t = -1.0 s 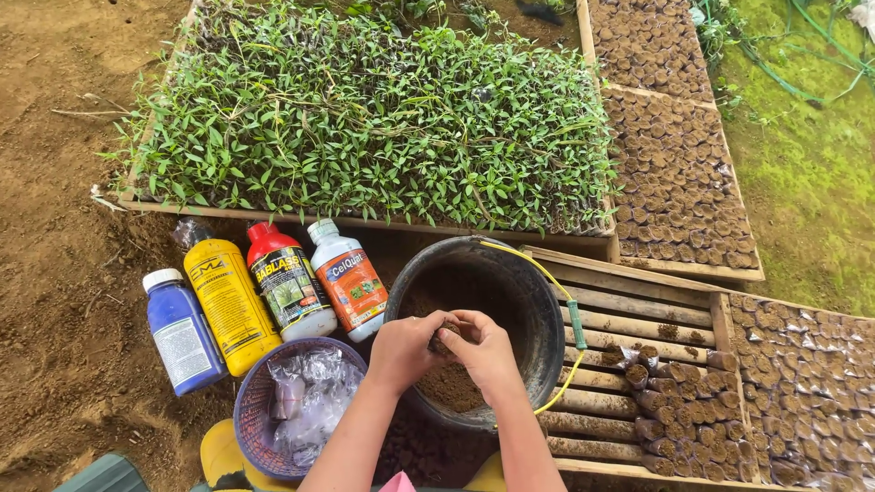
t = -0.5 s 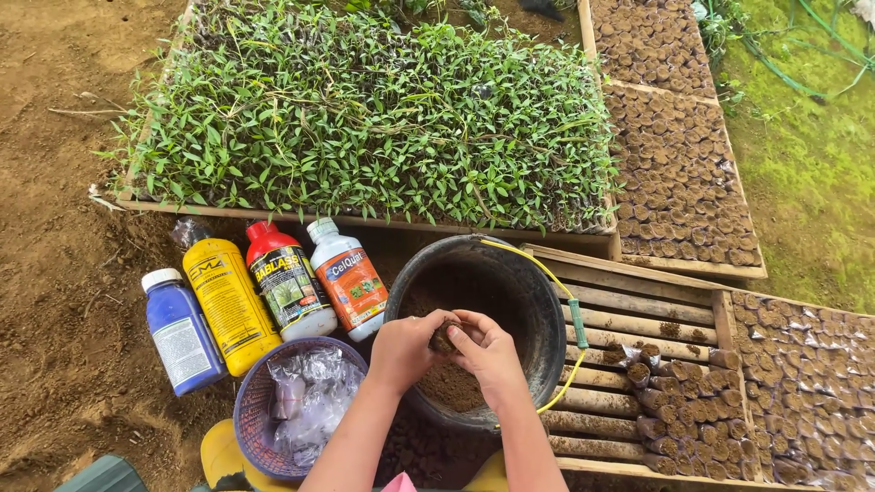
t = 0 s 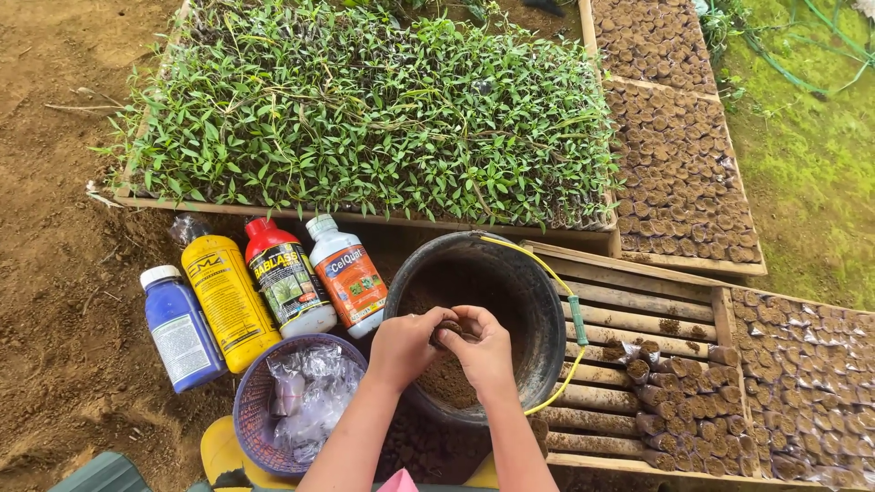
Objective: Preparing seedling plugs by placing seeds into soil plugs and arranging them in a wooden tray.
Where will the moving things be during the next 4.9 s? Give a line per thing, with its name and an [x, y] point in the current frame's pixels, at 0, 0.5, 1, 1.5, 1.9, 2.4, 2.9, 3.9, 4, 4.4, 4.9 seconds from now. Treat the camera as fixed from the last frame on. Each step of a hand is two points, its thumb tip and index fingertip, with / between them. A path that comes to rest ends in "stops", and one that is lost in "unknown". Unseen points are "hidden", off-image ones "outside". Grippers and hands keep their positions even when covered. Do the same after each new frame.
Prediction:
left hand: [440, 334]/[449, 320] [442, 338]/[450, 320] [443, 335]/[449, 322] [436, 340]/[447, 284] [429, 342]/[433, 269] [450, 347]/[456, 326] [452, 346]/[448, 335] [457, 352]/[459, 329] [456, 352]/[458, 329] [461, 348]/[458, 325] [453, 343]/[456, 320]
right hand: [437, 333]/[453, 308] [443, 329]/[453, 309] [439, 328]/[452, 310] [448, 352]/[448, 310] [457, 352]/[446, 320] [459, 345]/[461, 322] [452, 331]/[461, 319] [453, 330]/[461, 321] [450, 330]/[459, 322] [446, 340]/[458, 324] [434, 374]/[433, 365]

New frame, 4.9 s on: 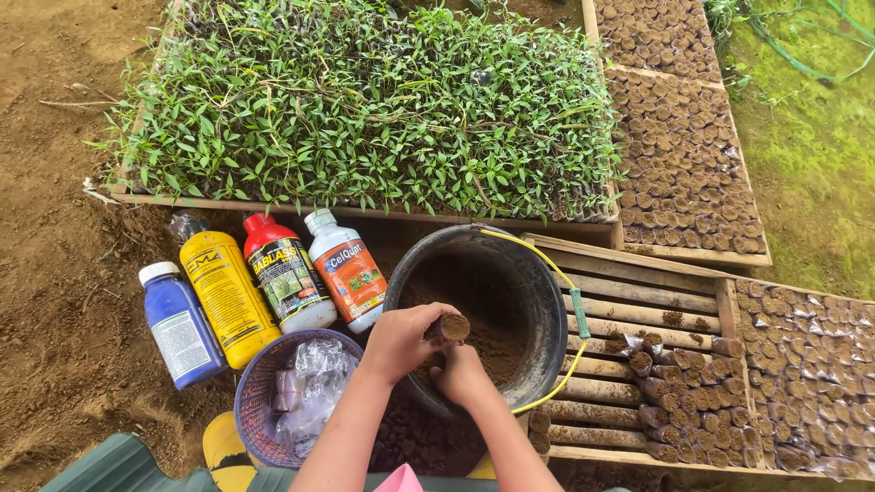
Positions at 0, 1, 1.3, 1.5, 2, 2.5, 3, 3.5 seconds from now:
right hand: [435, 369]/[434, 359] [476, 291]/[474, 278] [470, 308]/[455, 302] [444, 318]/[449, 300] [446, 311]/[450, 300] [439, 315]/[447, 300] [449, 310]/[450, 302] [442, 320]/[450, 301]

